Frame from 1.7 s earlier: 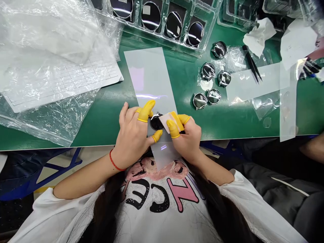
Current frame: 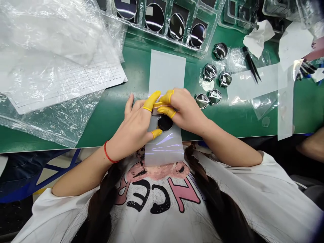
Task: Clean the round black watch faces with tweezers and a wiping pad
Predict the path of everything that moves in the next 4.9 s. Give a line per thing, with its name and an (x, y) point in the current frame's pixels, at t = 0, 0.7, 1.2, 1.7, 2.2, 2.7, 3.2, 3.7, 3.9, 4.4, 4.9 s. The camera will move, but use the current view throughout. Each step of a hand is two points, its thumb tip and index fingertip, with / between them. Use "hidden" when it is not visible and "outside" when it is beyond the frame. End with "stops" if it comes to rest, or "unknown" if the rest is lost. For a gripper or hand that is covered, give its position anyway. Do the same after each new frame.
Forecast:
white and yellow wiping pad: (160, 107) (168, 122) (170, 132) (172, 133) (178, 130) (182, 122) (194, 115) (186, 120) stops
translucent plastic sheet: (166, 108) (158, 105) stops
round black watch face: (165, 122) (168, 116) (169, 118) (169, 118) (170, 118) (168, 118) (170, 117) outside outside stops
left hand: (157, 126)/(162, 94) (165, 124)/(170, 106) (164, 122)/(169, 110) (164, 123)/(168, 113) (169, 123)/(168, 110) (170, 124)/(167, 110) (168, 125)/(172, 99) outside outside outside outside
right hand: (158, 106)/(162, 107) (173, 125)/(165, 123) (177, 130)/(168, 128) (177, 136)/(170, 138) (184, 129)/(175, 130) (183, 120)/(184, 126) (195, 113)/(191, 116) (189, 119)/(190, 128) (189, 120)/(190, 129) (189, 119)/(193, 131) (188, 119)/(189, 129)

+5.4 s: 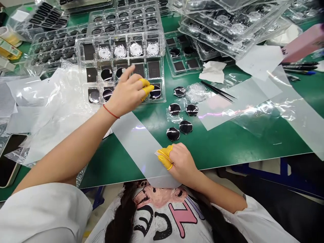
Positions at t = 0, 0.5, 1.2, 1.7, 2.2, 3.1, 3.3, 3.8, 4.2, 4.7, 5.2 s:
white and yellow wiping pad: (160, 155) (160, 158) (176, 151) (155, 150) (158, 146) (152, 148) (147, 146) (144, 143) (144, 144) (147, 156) (151, 153)
translucent plastic sheet: (142, 146) (142, 146) (142, 146) (142, 146) (142, 146) (142, 146) (142, 146) (139, 141) (141, 139) (137, 140) (138, 139)
round black watch face: (173, 134) (173, 134) (151, 144) (149, 153) (149, 152) (148, 153) (148, 152) (148, 153) (150, 152) stops
left hand: (147, 90)/(150, 90) (165, 129)/(172, 116) (152, 149)/(151, 128) (148, 160)/(142, 140) (150, 158)/(144, 143) (147, 159)/(144, 140) (148, 159)/(144, 140) (147, 160)/(144, 138) (149, 159)/(145, 142) (150, 158)/(152, 146) (151, 157)/(152, 143)
right hand: (159, 155)/(166, 161) (157, 160)/(163, 162) (172, 153)/(174, 149) (151, 149)/(156, 147) (155, 146)/(162, 145) (146, 150)/(156, 146) (140, 148)/(152, 146) (137, 148)/(146, 144) (139, 144)/(144, 145) (148, 158)/(147, 156) (152, 155)/(149, 151)

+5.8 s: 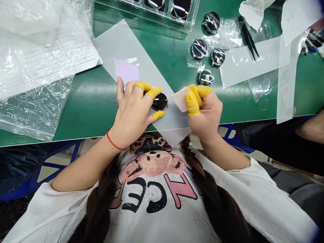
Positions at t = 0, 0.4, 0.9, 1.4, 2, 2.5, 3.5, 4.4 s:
white and yellow wiping pad: (184, 99) (176, 104) (177, 102) (175, 95) (176, 91) (179, 90) (179, 98) (177, 100)
translucent plastic sheet: (142, 85) (141, 85) (146, 93) stops
round black watch face: (159, 102) (160, 104) (165, 101) (165, 100) (165, 100) (165, 101) outside outside
left hand: (159, 110)/(160, 92) (158, 112)/(158, 97) (162, 114)/(166, 106) (158, 117)/(164, 111) (156, 115)/(161, 109) (155, 113)/(160, 105) outside (186, 59)/(198, 43)
right hand: (182, 99)/(177, 98) (176, 99)/(174, 101) (177, 97)/(179, 102) (176, 91)/(178, 92) (174, 85)/(179, 92) (176, 85)/(180, 91) (182, 99)/(181, 108) (179, 101)/(181, 109)

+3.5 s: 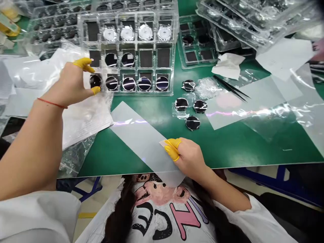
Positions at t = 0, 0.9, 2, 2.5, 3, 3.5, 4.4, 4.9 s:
white and yellow wiping pad: (166, 144) (165, 145) (146, 153) (147, 151) (155, 139) (146, 137) (141, 128) (137, 129)
translucent plastic sheet: (145, 142) (145, 142) (145, 142) (145, 142) (138, 134) (134, 135) stops
round black watch face: (181, 104) (181, 104) (138, 152) (140, 151) (140, 150) (143, 148) stops
left hand: (107, 93)/(95, 66) (175, 109)/(183, 99) (143, 157)/(132, 135) (142, 158)/(137, 137) (141, 158)/(139, 142) (140, 164)/(144, 154) (139, 165)/(146, 151) (141, 166)/(145, 150)
right hand: (166, 146)/(171, 152) (164, 147)/(172, 152) (143, 152)/(150, 156) (144, 148)/(154, 152) (150, 140)/(158, 137) (143, 138)/(148, 137) (135, 135)/(138, 124) (135, 129)/(137, 122)

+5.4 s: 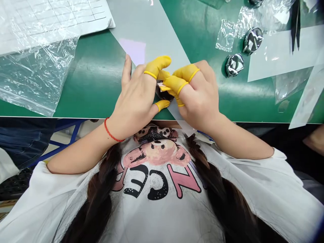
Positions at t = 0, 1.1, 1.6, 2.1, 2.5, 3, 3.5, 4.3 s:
white and yellow wiping pad: (164, 86) (169, 105) (166, 105) (174, 87) (186, 96) (201, 84) (199, 80) (207, 89)
round black watch face: (165, 90) (169, 89) (169, 88) (170, 85) (172, 86) (174, 90) (177, 96) (168, 95)
left hand: (162, 98)/(171, 63) (160, 100)/(168, 74) (160, 99)/(168, 75) (160, 116)/(171, 93) (157, 110)/(170, 94) (157, 108)/(170, 99) (164, 108)/(172, 89) (166, 104)/(163, 87)
right hand: (171, 84)/(162, 88) (175, 105)/(166, 101) (175, 108)/(163, 103) (184, 87)/(176, 91) (188, 96)/(184, 96) (194, 82)/(192, 85) (196, 73)/(198, 82) (204, 87)/(199, 91)

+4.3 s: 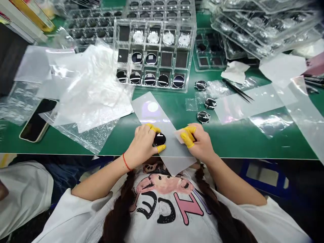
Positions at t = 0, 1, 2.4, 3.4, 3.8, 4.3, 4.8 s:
white and yellow wiping pad: (183, 135) (174, 138) (164, 137) (162, 133) (156, 127) (160, 136) (156, 149)
translucent plastic sheet: (162, 132) (162, 132) (162, 132) (155, 123) (155, 124) (152, 124) (152, 123)
round black watch face: (159, 140) (129, 54) hidden hidden hidden hidden hidden
round black watch face: (201, 85) (199, 85) (160, 139) (161, 138) (161, 139) (163, 137) (164, 136)
left hand: (162, 145)/(159, 135) (188, 93)/(204, 81) (157, 145)/(158, 125) (160, 144)/(157, 119) (159, 144)/(157, 121) (162, 145)/(163, 128) (160, 140)/(161, 130)
right hand: (180, 134)/(180, 136) (173, 141)/(175, 143) (161, 138)/(165, 135) (159, 134)/(165, 132) (153, 128)/(156, 127) (160, 136)/(160, 133) (159, 150)/(155, 148)

